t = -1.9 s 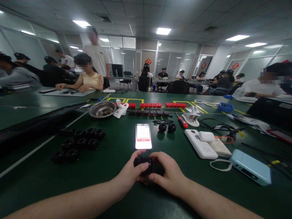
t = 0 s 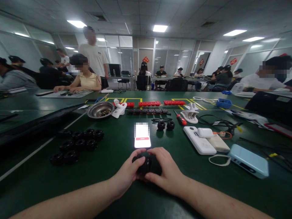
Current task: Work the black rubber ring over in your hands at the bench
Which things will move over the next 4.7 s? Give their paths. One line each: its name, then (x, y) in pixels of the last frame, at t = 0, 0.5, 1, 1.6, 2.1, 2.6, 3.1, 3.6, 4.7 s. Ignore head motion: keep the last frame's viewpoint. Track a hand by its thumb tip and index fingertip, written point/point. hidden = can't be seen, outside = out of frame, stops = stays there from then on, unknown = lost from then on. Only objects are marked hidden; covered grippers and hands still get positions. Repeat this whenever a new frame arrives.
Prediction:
left hand: (145, 155)/(146, 151) (146, 154)/(146, 151) (146, 155)/(146, 152) (146, 159)/(145, 151) (147, 162)/(144, 151) (145, 158)/(145, 151) (146, 158)/(144, 152) (146, 158)/(145, 151) (146, 161)/(145, 151)
right hand: (146, 176)/(146, 156) (147, 174)/(145, 156) (149, 173)/(145, 158) (148, 170)/(147, 158) (147, 171)/(147, 158) (147, 174)/(146, 155) (150, 170)/(144, 155) (147, 173)/(145, 157) (147, 171)/(146, 156)

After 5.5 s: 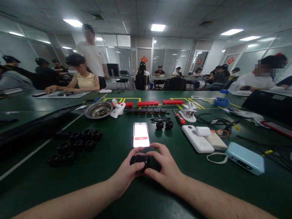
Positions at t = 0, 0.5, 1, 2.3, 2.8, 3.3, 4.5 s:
left hand: (144, 162)/(143, 150) (145, 158)/(143, 150) (145, 157)/(145, 152) (144, 153)/(145, 152) (146, 160)/(143, 150) (145, 156)/(145, 151) (145, 162)/(143, 151)
right hand: (147, 171)/(146, 155) (147, 172)/(143, 152) (149, 170)/(143, 152) (147, 171)/(141, 155) (146, 172)/(144, 157) (150, 167)/(148, 146) (160, 143)/(155, 137)

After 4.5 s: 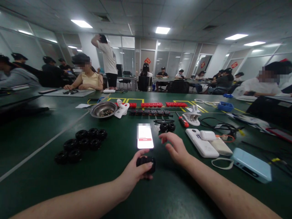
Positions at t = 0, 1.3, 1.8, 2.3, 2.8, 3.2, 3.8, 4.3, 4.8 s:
black rubber ring: (146, 165) (145, 160) stops
left hand: (152, 163)/(148, 152) (147, 155)/(147, 150) (148, 157)/(146, 149) (148, 154)/(147, 150) (147, 151)/(148, 151) (149, 159)/(146, 149) (147, 157)/(147, 151) (144, 154)/(146, 149) (141, 149)/(146, 149)
right hand: (167, 145)/(160, 138) (146, 169)/(143, 150) (145, 173)/(143, 152) (146, 173)/(143, 148) (148, 171)/(142, 153) (145, 176)/(144, 156) (147, 167)/(145, 150) (150, 169)/(144, 149) (149, 167)/(142, 152)

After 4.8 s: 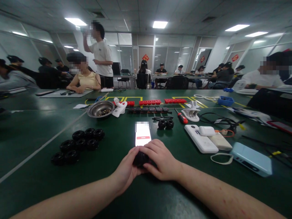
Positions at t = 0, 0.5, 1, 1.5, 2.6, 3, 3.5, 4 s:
left hand: (138, 148)/(143, 147) (141, 152)/(143, 148) (143, 153)/(143, 147) (141, 150)/(144, 148) (141, 153)/(141, 147) (141, 151)/(144, 148) (141, 148)/(143, 147) (140, 151)/(141, 146)
right hand: (145, 166)/(139, 151) (142, 168)/(142, 153) (142, 165)/(140, 149) (144, 166)/(141, 142) (141, 167)/(143, 154) (142, 171)/(138, 151) (144, 167)/(139, 152) (142, 166)/(141, 151)

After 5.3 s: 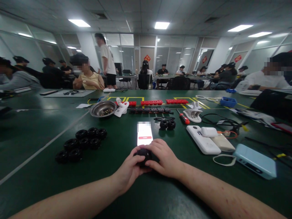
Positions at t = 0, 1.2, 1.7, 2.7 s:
black rubber ring: (143, 158) (143, 156) (151, 164) (183, 168)
left hand: (144, 154)/(145, 147) (143, 152)/(144, 146) (156, 178)/(157, 162) (156, 192)/(157, 164)
right hand: (145, 163)/(142, 149) (145, 166)/(143, 148) (153, 166)/(146, 155) (183, 174)/(175, 157)

